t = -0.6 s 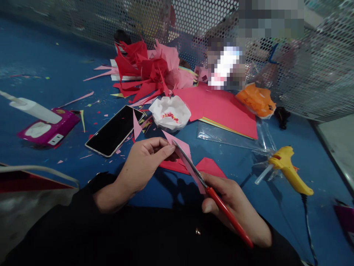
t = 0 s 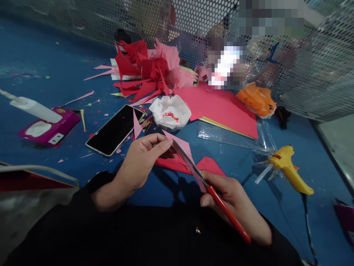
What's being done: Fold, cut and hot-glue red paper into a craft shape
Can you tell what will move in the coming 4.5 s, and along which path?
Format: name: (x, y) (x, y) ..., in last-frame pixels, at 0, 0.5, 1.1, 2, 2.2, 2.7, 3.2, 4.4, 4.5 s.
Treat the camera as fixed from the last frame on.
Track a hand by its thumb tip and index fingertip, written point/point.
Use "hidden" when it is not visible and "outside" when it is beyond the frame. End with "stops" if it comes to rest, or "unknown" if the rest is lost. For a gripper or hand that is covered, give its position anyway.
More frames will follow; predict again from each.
red and yellow handled scissors: (204, 183) (204, 182) (203, 182) (223, 155) (219, 152) (208, 155) (236, 152) (229, 155) (229, 156)
pink paper strip: (187, 161) (188, 162) (188, 164) (182, 157) (190, 166) (192, 173) (215, 158) (208, 166) (208, 167)
pointed pink paper offcut: hidden hidden hidden (183, 151) (167, 139) (169, 142) (179, 147) (177, 146) (177, 146)
left hand: (175, 141)/(175, 149) (174, 141)/(174, 146) (177, 144)/(177, 149) (177, 146)/(175, 152) (179, 146)/(177, 151) (185, 149)/(182, 157) (176, 143)/(178, 141) (172, 143)/(172, 142) (172, 143)/(172, 143)
right hand: (198, 200)/(198, 194) (203, 209)/(192, 183) (197, 206)/(195, 191) (209, 172)/(207, 154) (204, 171)/(203, 153) (196, 174)/(194, 160) (219, 164)/(217, 150) (213, 172)/(211, 157) (213, 172)/(212, 158)

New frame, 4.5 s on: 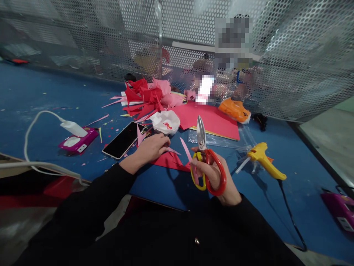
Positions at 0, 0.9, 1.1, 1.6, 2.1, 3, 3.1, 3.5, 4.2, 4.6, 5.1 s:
red and yellow handled scissors: (202, 147) (199, 148) (194, 150) (186, 153) (178, 156) (178, 159) (178, 159) (185, 143) (197, 143) (203, 142) (199, 143)
pink paper strip: (189, 157) (184, 153) (180, 156) (154, 159) (144, 158) (138, 164) (140, 164) (152, 173) (174, 170) (177, 172) (177, 170)
pointed pink paper offcut: (172, 150) (125, 125) stops
white paper dish holding confetti: (165, 123) (165, 123) (165, 123) (165, 123) (165, 123) (165, 123) (165, 123) (165, 123) (165, 123) (168, 123) (169, 135)
left hand: (168, 148)/(168, 147) (166, 136)/(165, 138) (180, 144)/(180, 147) (161, 138)/(161, 138) (154, 140)/(158, 141) (157, 144)/(157, 147) (157, 145)/(158, 146) (168, 152)/(166, 144) (169, 135)/(169, 129) (166, 135)/(166, 137) (158, 147)/(162, 144)
right hand: (192, 159)/(193, 151) (188, 159)/(190, 151) (183, 163)/(185, 153) (178, 165)/(179, 154) (171, 171)/(174, 155) (173, 168)/(173, 159) (173, 168)/(173, 161) (175, 156)/(179, 145) (185, 154)/(189, 145) (190, 154)/(194, 145) (187, 154)/(191, 146)

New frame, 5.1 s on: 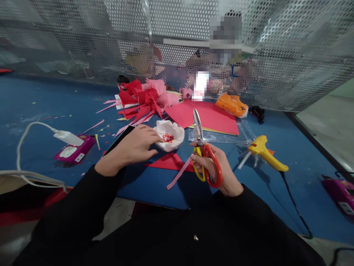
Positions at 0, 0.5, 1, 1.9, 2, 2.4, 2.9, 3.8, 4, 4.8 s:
red and yellow handled scissors: (200, 142) (188, 130) (184, 128) (188, 141) (191, 147) (187, 153) (185, 154) (187, 155) (188, 155) (184, 156)
pink paper strip: (180, 172) (167, 165) (166, 163) (146, 153) (148, 152) (144, 153) (145, 154) (141, 155) stops
left hand: (158, 150)/(162, 146) (171, 148)/(166, 151) (170, 151)/(169, 147) (164, 134)/(162, 141) (163, 135)/(161, 143) (164, 136)/(163, 142) stops
right hand: (189, 155)/(192, 146) (178, 145)/(181, 135) (176, 143)/(178, 133) (179, 153)/(181, 142) (184, 160)/(184, 148) (181, 167)/(183, 161) (181, 165)/(181, 163) (181, 168)/(182, 162) (181, 170)/(183, 161) (179, 167)/(182, 164)

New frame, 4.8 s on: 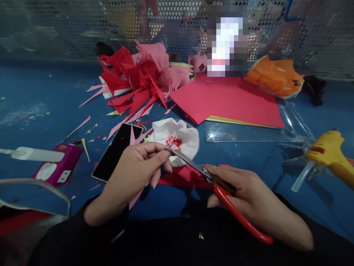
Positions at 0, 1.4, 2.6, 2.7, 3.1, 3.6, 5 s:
pink paper strip: (139, 194) (137, 193) (138, 193) (138, 193) (138, 192) (168, 149) (170, 149)
left hand: (171, 151)/(171, 164) (170, 148)/(168, 158) (173, 150)/(172, 159) (173, 150)/(172, 158) (172, 149)/(171, 156) (170, 149)/(169, 160) (171, 150)/(171, 157)
right hand: (203, 201)/(205, 190) (202, 200)/(204, 181) (203, 195)/(202, 187) stops

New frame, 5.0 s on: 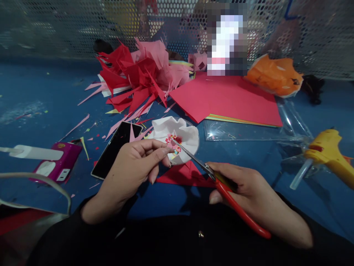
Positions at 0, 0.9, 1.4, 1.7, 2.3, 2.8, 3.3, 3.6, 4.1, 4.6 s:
left hand: (171, 148)/(171, 155) (169, 148)/(169, 161) (170, 149)/(171, 155) (171, 148)/(171, 156) (169, 146)/(170, 153) (168, 148)/(169, 162) (168, 147)/(172, 154) stops

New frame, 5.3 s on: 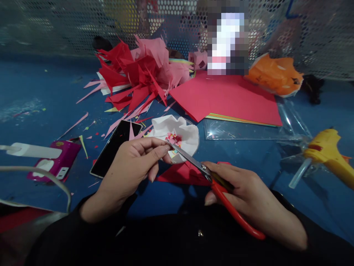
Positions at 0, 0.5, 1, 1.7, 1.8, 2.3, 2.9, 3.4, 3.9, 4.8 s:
right hand: (202, 192)/(200, 182) (203, 191)/(203, 184) (202, 195)/(204, 179) (200, 192)/(201, 180) (200, 192)/(201, 179) (202, 190)/(203, 180) (201, 194)/(200, 170) (199, 196)/(200, 177) (201, 195)/(199, 183) (203, 191)/(207, 187)

